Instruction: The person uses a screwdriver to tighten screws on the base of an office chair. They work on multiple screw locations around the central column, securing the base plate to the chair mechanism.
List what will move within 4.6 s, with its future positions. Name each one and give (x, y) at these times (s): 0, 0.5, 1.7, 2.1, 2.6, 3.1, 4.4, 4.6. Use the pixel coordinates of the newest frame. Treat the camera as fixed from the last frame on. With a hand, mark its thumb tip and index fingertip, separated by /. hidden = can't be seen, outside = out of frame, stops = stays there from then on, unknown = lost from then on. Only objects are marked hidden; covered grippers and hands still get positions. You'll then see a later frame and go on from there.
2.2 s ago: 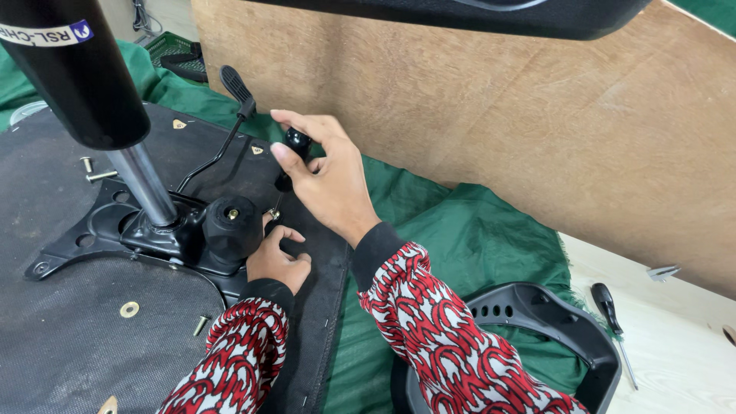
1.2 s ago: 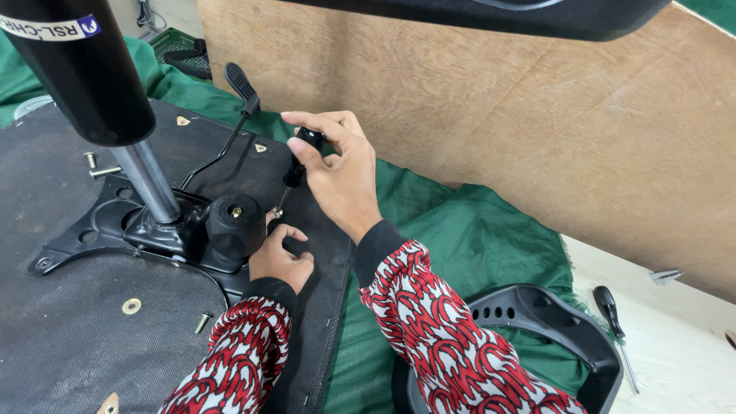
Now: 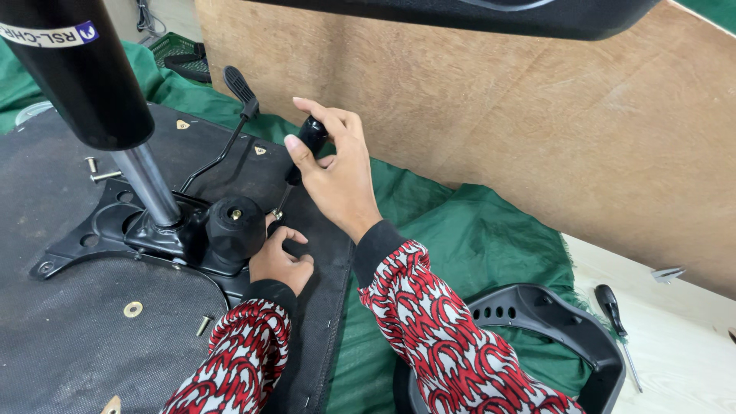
black-handled screwdriver: (297, 170) (297, 171) (282, 178) (282, 178) (288, 174) stops
right hand: (294, 142)/(297, 102) (292, 146)/(303, 102) (279, 161)/(259, 120) (268, 156)/(263, 123) (282, 148)/(276, 119) (275, 145)/(267, 120) (302, 147)/(282, 105) (291, 153)/(293, 115)

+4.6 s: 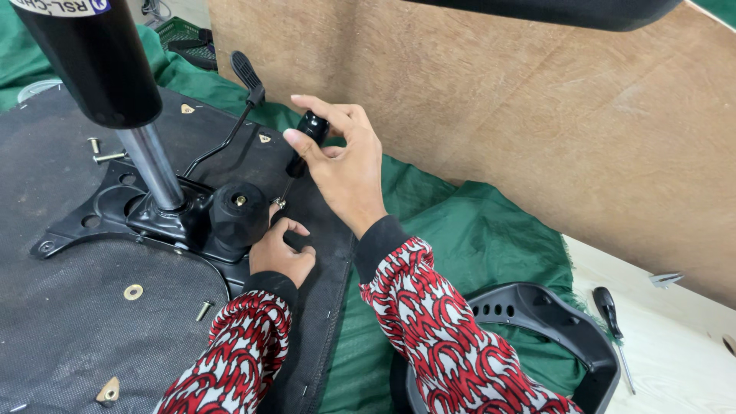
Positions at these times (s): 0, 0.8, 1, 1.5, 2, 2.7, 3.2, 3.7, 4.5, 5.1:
black-handled screwdriver: (298, 163) (301, 161) (299, 162) (300, 164) (312, 161) (295, 164) (302, 178) (298, 181) (322, 209) (317, 223)
right hand: (299, 142)/(302, 103) (300, 134)/(308, 93) (313, 124)/(293, 86) (312, 142)/(293, 95) (329, 134)/(338, 85) (304, 136)/(289, 102) (316, 105)/(306, 155) (312, 117)/(293, 147) (332, 148)/(326, 185) (316, 183)/(311, 219)

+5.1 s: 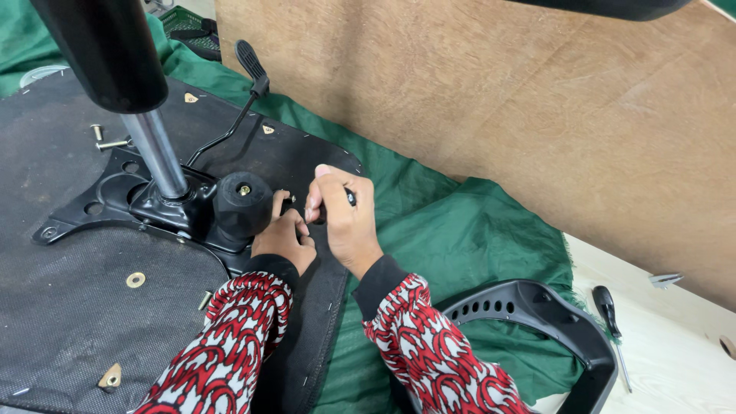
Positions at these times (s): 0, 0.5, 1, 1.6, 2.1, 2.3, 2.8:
black-handled screwdriver: (323, 212) (316, 217) (320, 220) (336, 217) (338, 259) (349, 264) (293, 246)
silver screw: (291, 199) (289, 198) hidden hidden hidden (279, 252) (274, 255)
left hand: (305, 241)/(298, 236) (302, 239)/(295, 227) (301, 238)/(298, 233) (299, 258)/(302, 241) (296, 271)/(294, 243) (290, 288)/(291, 273) (276, 302)/(276, 279)
right hand: (322, 171)/(316, 208) (312, 177)/(308, 212) (319, 181)/(313, 214) (378, 177)/(357, 200) (381, 261)/(369, 270) (381, 275)/(368, 282) (295, 296)/(300, 267)

